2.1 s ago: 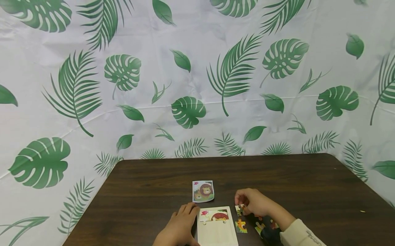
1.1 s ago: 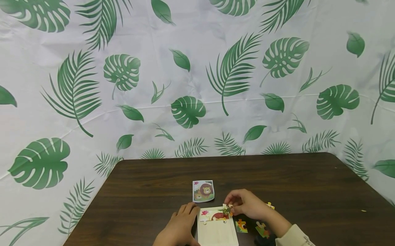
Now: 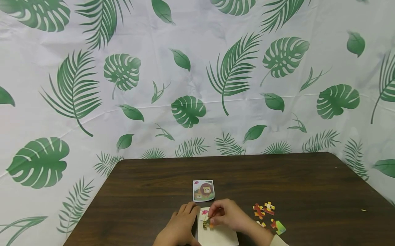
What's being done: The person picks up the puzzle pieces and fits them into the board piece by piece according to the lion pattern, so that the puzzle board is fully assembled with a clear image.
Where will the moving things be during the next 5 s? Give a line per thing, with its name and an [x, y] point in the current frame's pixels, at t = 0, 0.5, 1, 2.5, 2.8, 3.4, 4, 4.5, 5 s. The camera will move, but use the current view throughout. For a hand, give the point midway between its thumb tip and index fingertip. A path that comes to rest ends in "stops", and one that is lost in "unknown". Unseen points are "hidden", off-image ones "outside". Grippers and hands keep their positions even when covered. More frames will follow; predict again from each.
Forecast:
right hand: [211, 219] [210, 223] [210, 226] [207, 228] [207, 228] [210, 228] [235, 202] [255, 205] [259, 211]

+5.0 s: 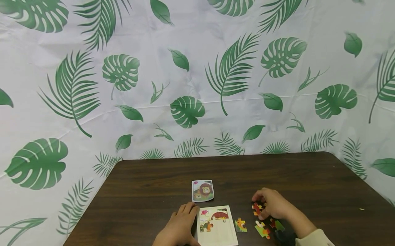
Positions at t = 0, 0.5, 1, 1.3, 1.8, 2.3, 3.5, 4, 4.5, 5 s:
red and orange lion mane puzzle piece: [257, 210] [257, 208] [252, 208] [250, 206] [241, 210] [235, 212] [221, 221] [218, 222] [215, 224] [214, 225]
right hand: [258, 210] [259, 210] [253, 209] [249, 207] [240, 207] [233, 209] [221, 214] [217, 216] [214, 219] [214, 219]

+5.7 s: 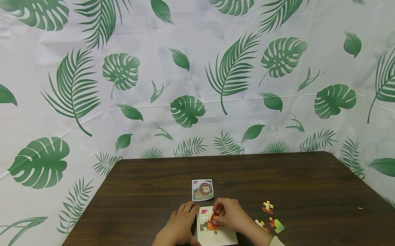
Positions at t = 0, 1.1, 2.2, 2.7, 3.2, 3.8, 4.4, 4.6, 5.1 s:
right hand: [215, 218] [215, 217] [217, 219] [215, 215] [234, 200] [258, 198] [263, 202] [264, 203] [267, 206]

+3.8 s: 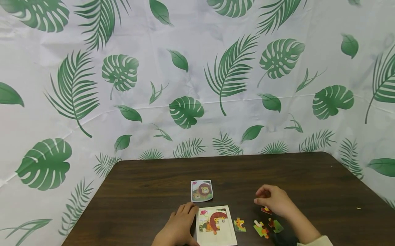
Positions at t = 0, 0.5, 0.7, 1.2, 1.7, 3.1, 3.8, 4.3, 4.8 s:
yellow lion face puzzle piece: [266, 210] [266, 206] [266, 205] [266, 205] [265, 205] [262, 205] [256, 207] [245, 205] [235, 210]
right hand: [257, 198] [262, 203] [263, 203] [266, 206] [267, 208] [260, 208] [254, 207] [242, 206] [236, 209]

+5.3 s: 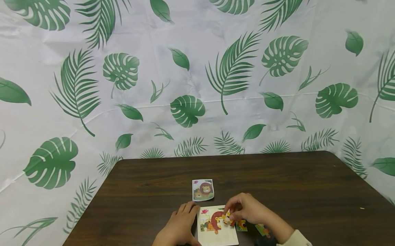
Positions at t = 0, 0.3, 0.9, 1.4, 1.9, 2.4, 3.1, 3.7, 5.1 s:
right hand: [228, 215] [225, 219] [222, 217] [222, 217] [223, 217] [224, 219] [229, 209] [240, 219] [243, 225]

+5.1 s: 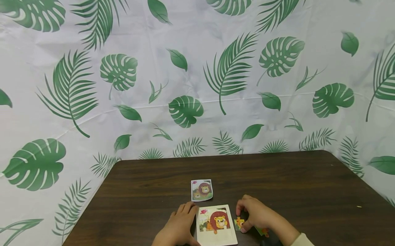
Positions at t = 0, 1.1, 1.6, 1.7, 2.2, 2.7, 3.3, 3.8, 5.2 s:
green and orange lion cub puzzle piece: [239, 223] [238, 221] [237, 219] [237, 219] [226, 219] [213, 225] [207, 231] [205, 235] [205, 235]
right hand: [242, 224] [239, 218] [237, 215] [235, 215] [226, 215] [216, 221] [209, 227] [207, 231] [207, 234]

